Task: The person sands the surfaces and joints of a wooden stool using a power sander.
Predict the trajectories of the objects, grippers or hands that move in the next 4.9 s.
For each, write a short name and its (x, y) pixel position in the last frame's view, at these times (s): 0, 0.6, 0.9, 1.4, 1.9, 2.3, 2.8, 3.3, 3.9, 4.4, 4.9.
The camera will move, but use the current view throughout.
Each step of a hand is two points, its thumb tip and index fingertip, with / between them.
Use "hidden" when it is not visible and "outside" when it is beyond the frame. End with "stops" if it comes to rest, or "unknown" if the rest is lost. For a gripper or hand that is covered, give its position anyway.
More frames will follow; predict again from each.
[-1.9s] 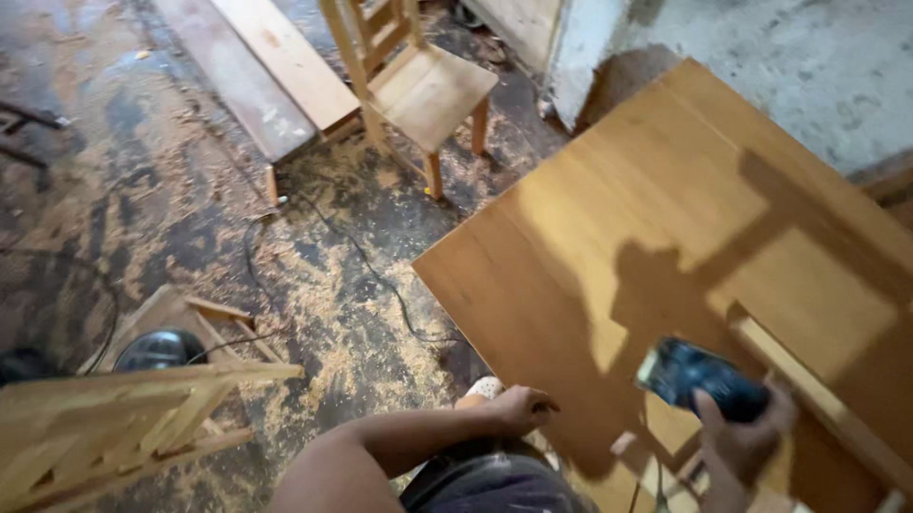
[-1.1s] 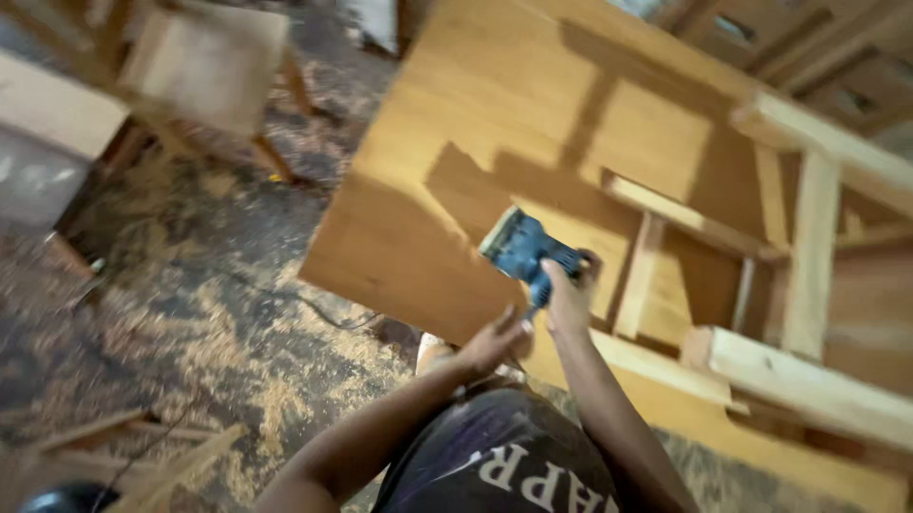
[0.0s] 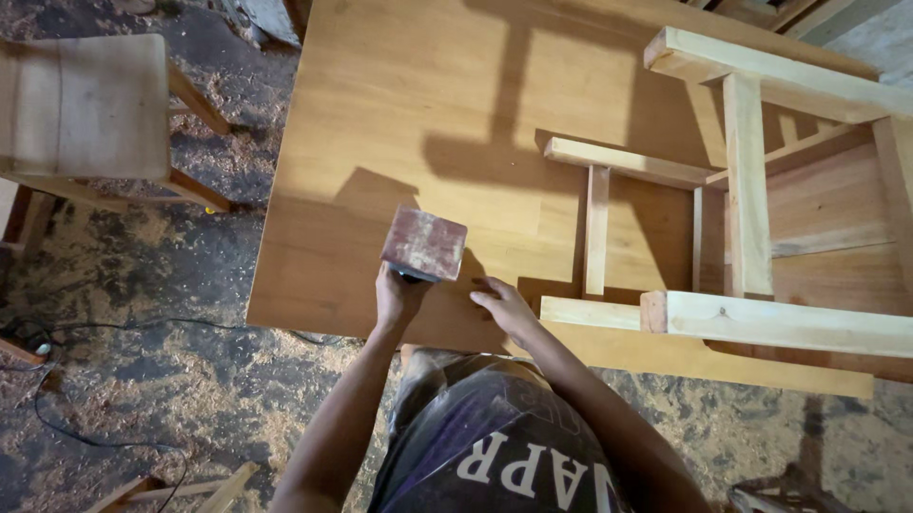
blue power sander: (424, 249) (434, 255) (426, 256) (422, 242) (418, 224) stops
pale wooden chair with slatted back: (799, 228) (799, 228) (799, 228) (799, 228) (799, 228) (799, 228) (799, 228) (823, 194) (768, 199) (833, 187) (835, 195)
left hand: (435, 277)/(409, 256) (421, 273)/(406, 252) (428, 272)/(410, 256) (433, 266)/(406, 249) (451, 276)/(412, 255) (516, 311)/(486, 277) (668, 321)/(639, 295) (789, 340)/(809, 281) (794, 282)/(770, 269) outside outside
right hand: (472, 295)/(474, 280) (498, 301)/(495, 293) (504, 302)/(502, 294) (529, 313)/(525, 308) (613, 376)/(603, 371) (679, 378)/(671, 371) (796, 370)/(774, 358) (892, 263)/(870, 248) (881, 128)/(878, 120) (884, 105)/(873, 122) (812, 177)/(809, 199)

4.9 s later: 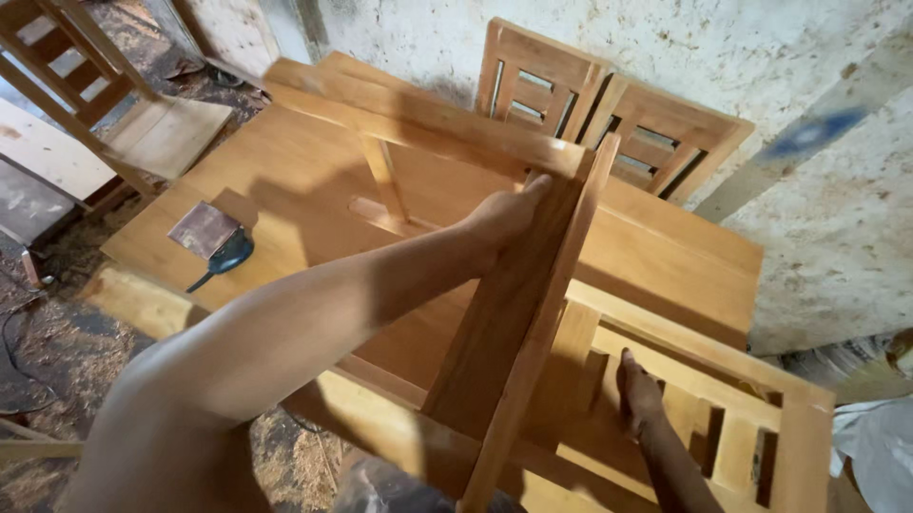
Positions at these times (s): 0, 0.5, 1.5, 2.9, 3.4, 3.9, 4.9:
blue power sander: (211, 237) (211, 237) (211, 237) (235, 353) (295, 419) (390, 493) (377, 396)
pale wooden chair with slatted back: (514, 321) (490, 342) (494, 358) (494, 358) (494, 358) (494, 358) (474, 345)
left hand: (547, 175)/(559, 215) (528, 228)/(532, 263) (521, 266)/(509, 276) (210, 354)/(227, 321) (248, 430)/(287, 382) (330, 450)/(359, 420) (317, 362)/(343, 344)
right hand: (630, 350)/(624, 373) (608, 392)/(600, 405) (623, 434)/(611, 435) (341, 489)/(367, 465) (306, 438)/(349, 410) outside/(433, 510) (396, 388)/(424, 381)

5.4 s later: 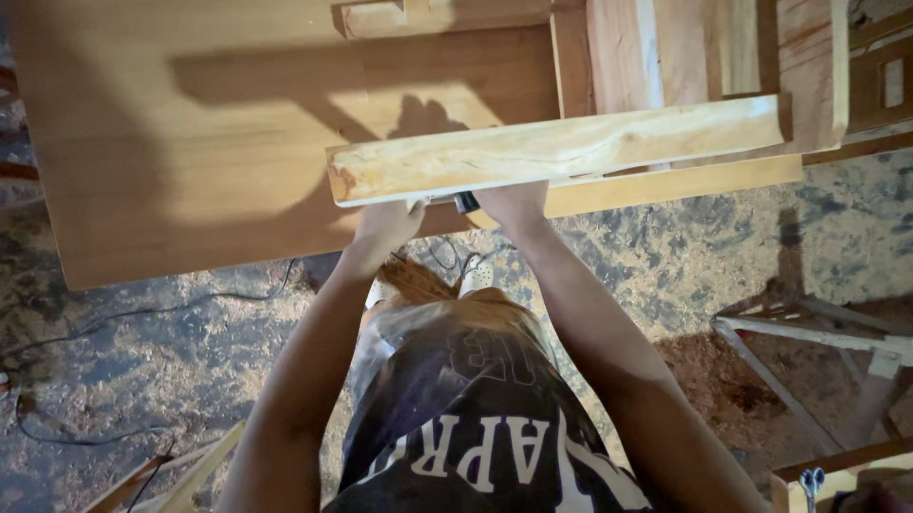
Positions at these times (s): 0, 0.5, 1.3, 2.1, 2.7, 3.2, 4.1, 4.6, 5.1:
blue power sander: (468, 201) (472, 204) (517, 199) (494, 205) (476, 208) (471, 208) (521, 203) (472, 221) (471, 219)
pale wooden chair with slatted back: (642, 60) (640, 63) (642, 72) (632, 71) (640, 74) (636, 71) (644, 70) (637, 75) (645, 79)
right hand: (467, 165)/(474, 150) (466, 159)/(486, 131) (529, 155)/(554, 128) (495, 217)/(499, 170) (478, 212)/(476, 169) (475, 219)/(471, 172) (520, 210)/(530, 168) (483, 220)/(460, 175) (477, 219)/(459, 179)

